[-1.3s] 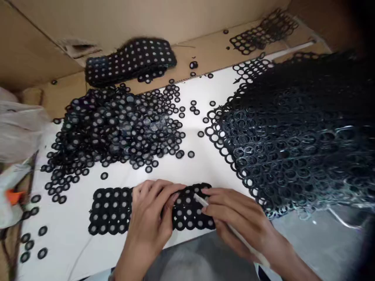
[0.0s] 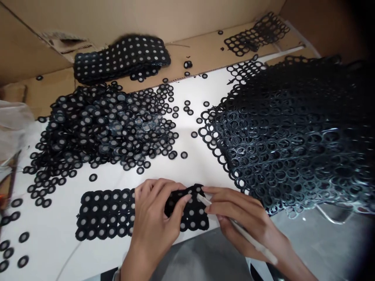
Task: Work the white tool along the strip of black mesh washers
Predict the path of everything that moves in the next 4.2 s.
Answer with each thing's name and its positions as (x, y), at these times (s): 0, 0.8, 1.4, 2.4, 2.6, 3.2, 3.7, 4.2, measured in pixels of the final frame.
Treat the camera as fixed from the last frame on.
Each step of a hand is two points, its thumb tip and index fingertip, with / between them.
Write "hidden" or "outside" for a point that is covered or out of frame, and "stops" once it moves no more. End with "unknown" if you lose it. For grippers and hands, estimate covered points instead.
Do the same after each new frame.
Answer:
white pen-shaped tool: (237, 228) (220, 221) (246, 223) (250, 221) (246, 220) (243, 220) (235, 217) (271, 231)
left hand: (182, 194)/(185, 193) (178, 192)/(186, 194) (184, 191)/(193, 185) (191, 189)/(197, 189) (190, 188)/(196, 189) (190, 187)/(195, 188) (189, 188)/(195, 188) (184, 184)/(192, 186)
right hand: (225, 212)/(208, 214) (212, 209)/(197, 211) (229, 206)/(219, 207) (230, 206)/(223, 208) (229, 208)/(221, 208) (229, 211)/(221, 210) (222, 208)/(212, 204) (250, 217)/(240, 212)

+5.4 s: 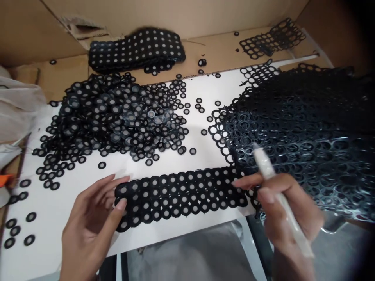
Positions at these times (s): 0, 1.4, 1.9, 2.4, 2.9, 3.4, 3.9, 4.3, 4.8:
strip of black mesh washers: (182, 195) (177, 193) (178, 195) (176, 195) (174, 194) stops
white pen-shaped tool: (282, 200) (152, 218) (167, 221) (163, 212) (160, 210) (156, 209) (160, 211) (162, 216) (161, 216)
left hand: (125, 198)/(111, 178) (122, 200)/(123, 201) (120, 200)/(115, 199) (121, 197)/(118, 201) (121, 198)/(117, 200) (119, 199)/(117, 199) stops
right hand: (253, 188)/(257, 200) (147, 219)/(138, 214) (159, 218)/(150, 210) (157, 209)/(144, 208) (155, 208)/(140, 207) (149, 211)/(136, 207) (154, 207)/(139, 207) (156, 216)/(140, 212) (155, 216)/(140, 213)

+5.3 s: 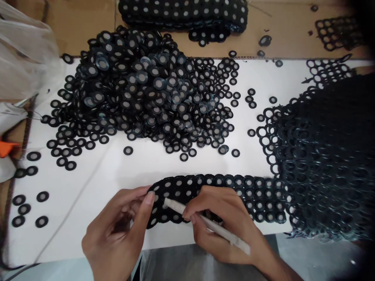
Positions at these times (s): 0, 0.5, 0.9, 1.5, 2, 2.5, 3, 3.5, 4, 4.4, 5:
white pen-shaped tool: (207, 224) (216, 230) (212, 230) (226, 225) (225, 223) (219, 225) (230, 227) (230, 229) (231, 234) (227, 234) (231, 236)
right hand: (194, 216)/(184, 218) (200, 222)/(189, 221) (196, 222)/(187, 222) (208, 213)/(200, 219) (208, 211)/(200, 214) (203, 214)/(193, 218) (209, 222)/(203, 217) (210, 217)/(202, 219) (208, 214)/(200, 223) (208, 217)/(196, 224) (210, 218)/(200, 226)

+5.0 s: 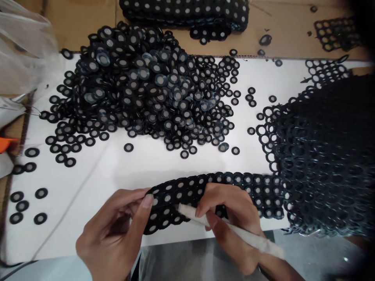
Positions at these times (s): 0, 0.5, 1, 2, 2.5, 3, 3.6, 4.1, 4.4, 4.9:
white pen-shaped tool: (231, 230) (226, 231) (248, 225) (241, 219) (236, 219) (241, 220) (244, 221) (232, 220) (244, 220) (234, 222)
right hand: (210, 213)/(200, 221) (207, 217)/(195, 222) (221, 206)/(213, 211) (220, 204)/(213, 211) (215, 205)/(208, 209) (219, 205)/(211, 210) (222, 203)/(215, 211) (213, 206)/(204, 210) (221, 204)/(215, 210) (213, 208)/(206, 212)

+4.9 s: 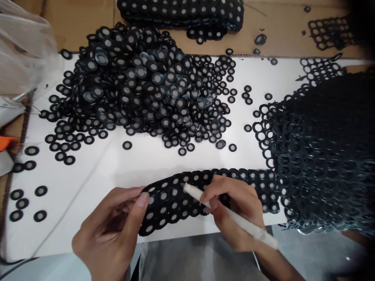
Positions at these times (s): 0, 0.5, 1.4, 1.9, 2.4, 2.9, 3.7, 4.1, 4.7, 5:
white pen-shaped tool: (230, 215) (238, 216) (244, 220) (247, 216) (248, 213) (243, 214) (248, 215) (245, 217) (249, 216) (251, 215)
right hand: (210, 203)/(203, 206) (216, 203)/(209, 207) (219, 206)/(212, 212) (225, 197)/(215, 205) (226, 192)/(216, 201) (220, 195)/(211, 201) (226, 195)/(216, 202) (223, 197)/(213, 204) (227, 195)/(217, 203) (230, 195)/(221, 204)

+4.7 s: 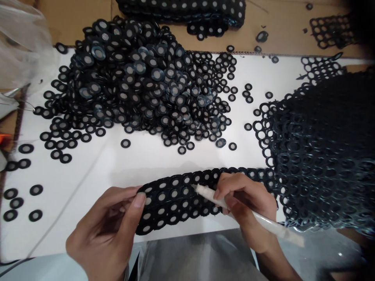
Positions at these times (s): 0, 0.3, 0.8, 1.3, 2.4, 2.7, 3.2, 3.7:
white pen-shaped tool: (250, 215) (252, 214) (240, 216) (255, 215) (244, 214) (253, 214) (242, 213) (261, 209)
right hand: (227, 194)/(217, 202) (230, 194)/(221, 203) (218, 199)/(208, 203) (230, 194)/(223, 202) (223, 195)/(212, 202) (228, 192)/(220, 201) (219, 194)/(211, 202) (237, 189)/(231, 195)

